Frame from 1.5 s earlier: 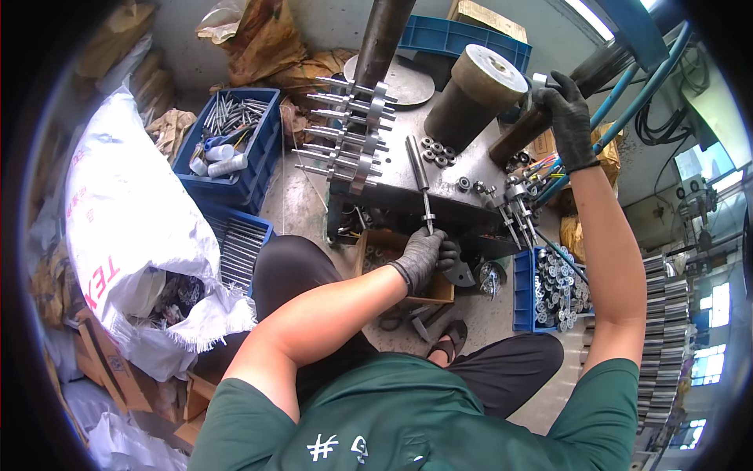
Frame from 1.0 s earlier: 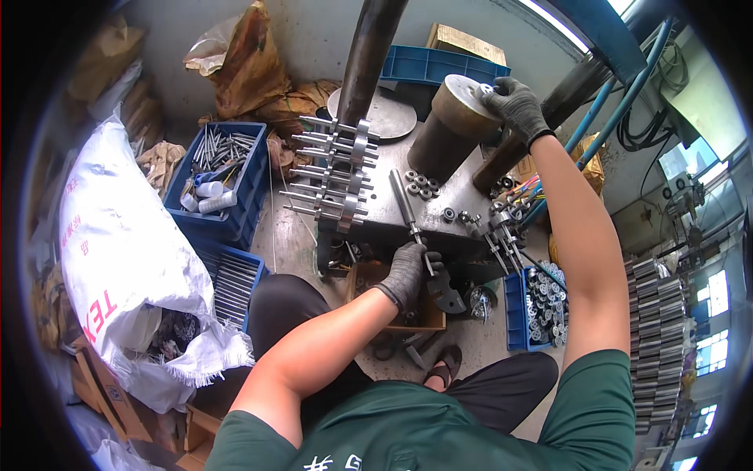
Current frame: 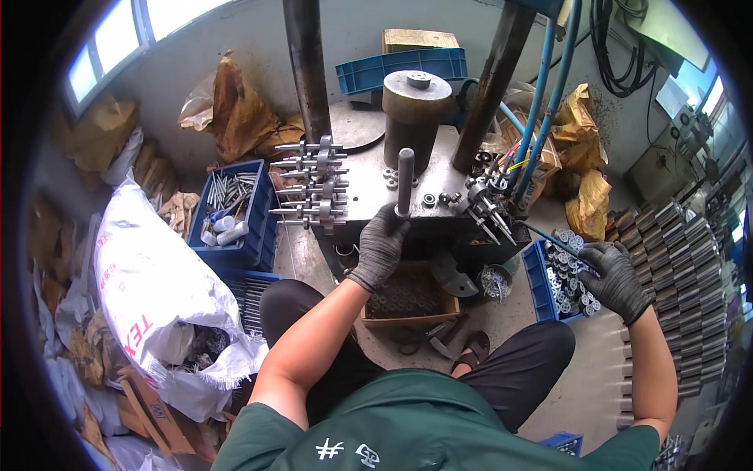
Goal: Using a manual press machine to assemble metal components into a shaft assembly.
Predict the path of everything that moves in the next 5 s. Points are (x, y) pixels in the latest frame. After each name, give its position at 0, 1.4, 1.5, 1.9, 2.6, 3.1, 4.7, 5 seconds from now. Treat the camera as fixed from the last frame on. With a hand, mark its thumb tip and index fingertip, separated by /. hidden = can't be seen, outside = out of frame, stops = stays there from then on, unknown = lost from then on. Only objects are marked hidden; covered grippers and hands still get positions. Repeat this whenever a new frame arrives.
steel shaft with bearing: (402, 217) (419, 60) (416, 60) (417, 51) (419, 48) (421, 50) (418, 65) (419, 65)
steel sleeve tube: (405, 179) (425, 4) (420, 3) (418, 6) (423, 7) (424, 10) (422, 28) (423, 30)
blue press lever with ball knob: (561, 246) (600, 207) (599, 212) (575, 231) (556, 253) (557, 252) (553, 256) (557, 247)
left hand: (405, 223)/(401, 206) (427, 51)/(421, 37) (424, 50)/(418, 36) (425, 59)/(422, 55) (423, 56)/(419, 56) (425, 58)/(421, 58) (414, 44)/(417, 53) (419, 47)/(420, 57)
right hand: (585, 277)/(585, 257) (589, 172)/(592, 173) (591, 188)/(594, 185) (579, 274)/(572, 253) (559, 309)/(564, 311) (561, 307)/(567, 308) (559, 316)/(558, 313) (570, 298)/(568, 284)

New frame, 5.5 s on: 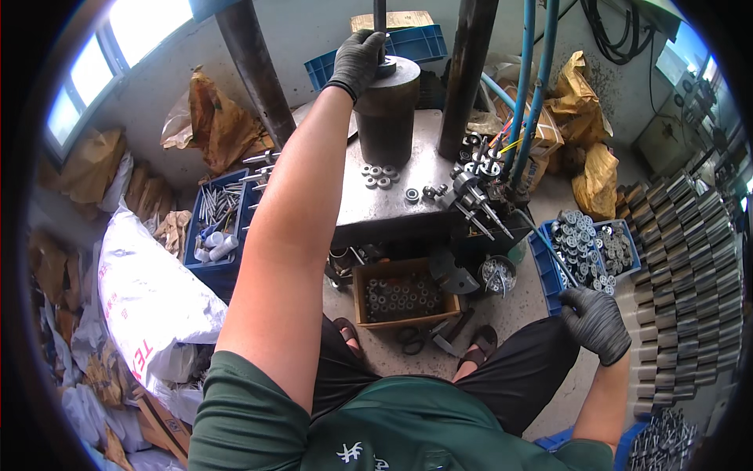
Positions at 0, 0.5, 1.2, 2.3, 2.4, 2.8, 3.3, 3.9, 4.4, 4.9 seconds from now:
round slotted metal rotor: (387, 67) (387, 67) (387, 67) (389, 260) (387, 261) (386, 249) (404, 264) (431, 288) (431, 274) (303, 209)
steel shaft with bearing: (382, 52) hidden hidden (382, 248) (381, 253) (376, 243) (388, 259) (413, 267) (404, 259) (277, 201)
steel sleeve tube: (380, 14) (380, 17) (379, 18) (366, 174) (367, 197) (362, 191) stops
blue press lever with ball knob: (551, 252) (555, 248) (568, 211) (564, 190) (566, 201) (555, 230) (553, 232) (574, 238) stops
left hand: (383, 35)/(383, 40) (383, 36)/(387, 40) (386, 36)/(390, 41) (385, 211)/(395, 220) (377, 214)/(387, 228) (375, 212)/(380, 219) (403, 269)/(407, 268) (425, 274)/(429, 260) (419, 275)/(419, 252) (276, 191)/(278, 190)
right hand: (568, 306)/(566, 297) (577, 296)/(572, 284) (609, 172)/(608, 162) (596, 140)/(603, 128) (600, 155)/(605, 144) (588, 243)/(591, 226) (589, 242)/(588, 225) (449, 276)/(424, 274) (451, 268)/(431, 276) (432, 292)/(419, 295)

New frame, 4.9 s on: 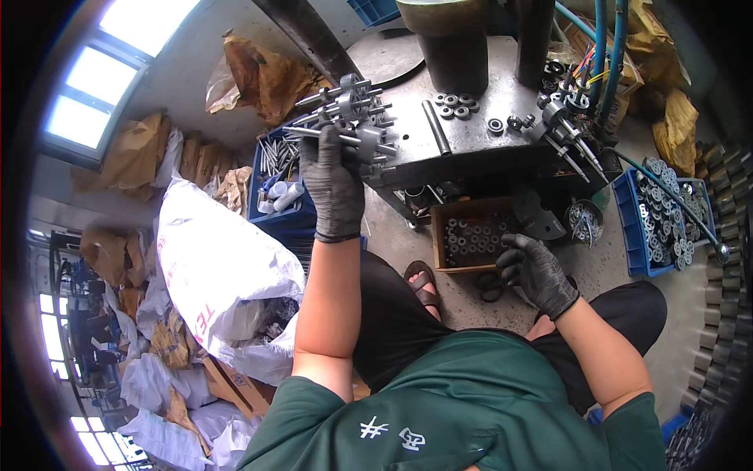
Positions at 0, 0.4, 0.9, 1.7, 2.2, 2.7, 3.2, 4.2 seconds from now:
round slotted metal rotor: (368, 145) (347, 127) (347, 127) (347, 127) hidden hidden hidden hidden
steel shaft with bearing: (333, 137) (323, 133) (314, 140) (314, 140) hidden hidden hidden hidden
left hand: (334, 129)/(337, 127) (320, 131)/(325, 128) (324, 141)/(304, 138) (363, 126)/(339, 118) (368, 131)/(339, 121) (330, 277)/(325, 272) (343, 287)/(339, 280) (326, 289)/(323, 287)
right hand: (520, 237)/(503, 239) (510, 241)/(499, 241) (540, 245)/(534, 245) (576, 237)/(573, 220) (538, 240)/(531, 220) (554, 228)/(548, 212) (578, 232)/(575, 221) (466, 140)/(460, 125)

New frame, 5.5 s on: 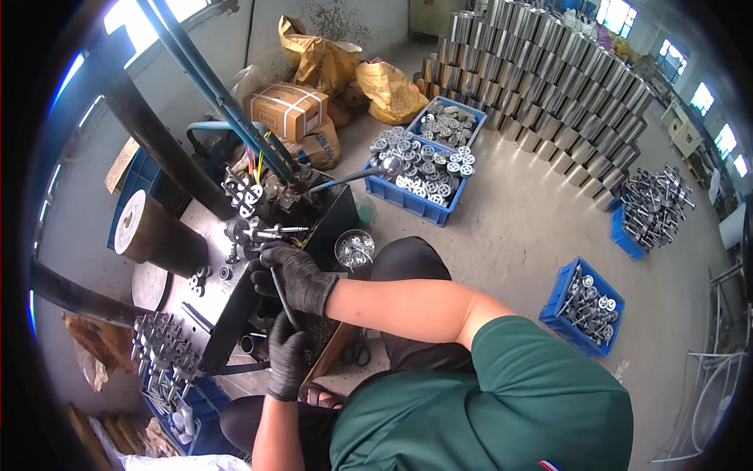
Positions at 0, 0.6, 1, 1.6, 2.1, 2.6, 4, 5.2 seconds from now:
steel shaft: (284, 297) (291, 302) (280, 303) (286, 303) (275, 294) (262, 303) (285, 335) (288, 343)
left hand: (302, 335)/(299, 311) (311, 326)/(311, 312) (304, 327)/(304, 309) (305, 320)/(304, 308) (296, 319)/(290, 303) (292, 328)/(285, 313) (298, 351)/(299, 345) (297, 361)/(297, 358)
right hand: (263, 256)/(258, 254) (270, 268)/(267, 260) (261, 277)/(258, 267) (268, 281)/(263, 280) (271, 299)/(268, 299) (264, 317)/(264, 315) (457, 196)/(464, 201) (432, 222)/(439, 220)

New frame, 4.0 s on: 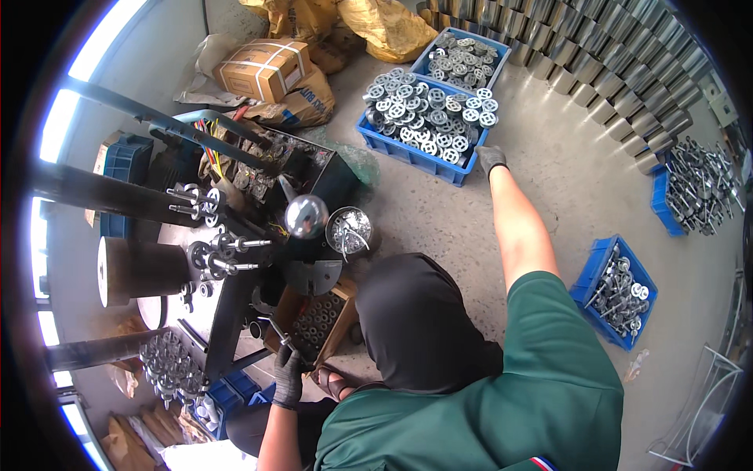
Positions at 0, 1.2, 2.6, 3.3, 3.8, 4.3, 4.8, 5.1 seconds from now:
steel shaft: (281, 334) (287, 338) (288, 330) (296, 332) (304, 338) (500, 271) (500, 186) hidden
small ring bearing: (286, 340) (290, 344) (290, 335) (297, 338) (309, 341) (489, 250) hidden hidden
blue crate of shiny rotors: (425, 124) (426, 140) (488, 234) (494, 228) (501, 239) stops
left hand: (296, 350)/(297, 342) (298, 356)/(298, 351) (298, 346)/(298, 336) (305, 349)/(306, 339) (332, 371)/(323, 331) (261, 345)/(258, 328) (298, 351)/(297, 338) (299, 349)/(297, 336)
right hand: (473, 149)/(481, 153) (442, 182)/(452, 178) (494, 292)/(496, 288) (543, 264)/(548, 258) (516, 289)/(520, 262) (485, 242)/(478, 239) (451, 215)/(459, 203) (454, 214)/(455, 208)

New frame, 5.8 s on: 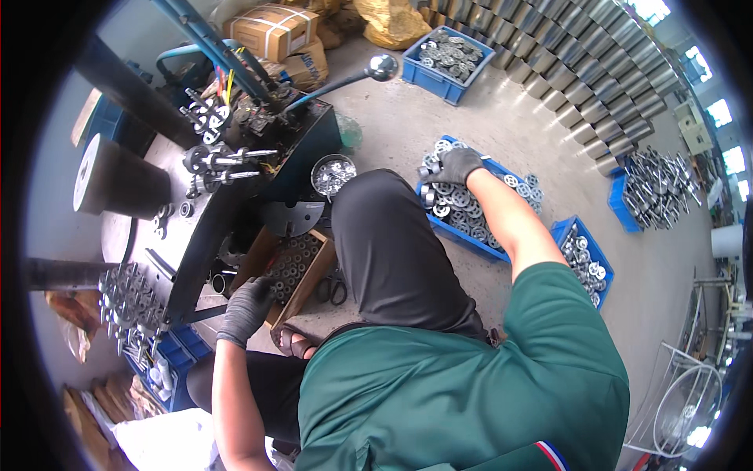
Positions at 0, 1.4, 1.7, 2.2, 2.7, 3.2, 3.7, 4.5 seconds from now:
steel sleeve tube: (160, 264) (160, 264) (160, 264) (160, 263) (169, 253) (169, 254) (167, 256) (55, 265)
steel shaft: hidden (248, 248) (227, 275) (210, 272) (211, 260) (212, 260) (210, 272) (87, 223)
small ring bearing: hidden (252, 257) (225, 273) (199, 268) (194, 255) (194, 255) (191, 265) (74, 236)
round slotted metal rotor: hidden (219, 219) (237, 200) (249, 219) (107, 178) (93, 151) (90, 162) (90, 162)
left hand: (272, 295)/(272, 281) (283, 264)/(281, 246) (246, 274)/(247, 270) (216, 270)/(222, 264) (206, 261)/(202, 254) (209, 258)/(204, 254) (207, 269)/(203, 263) (86, 226)/(70, 232)
right hand: (427, 182)/(446, 168) (218, 249)/(207, 209) (239, 228)/(223, 191) (253, 240)/(235, 208) (113, 190)/(103, 163) (91, 161)/(91, 135) (132, 160)/(124, 150) (264, 13)/outside

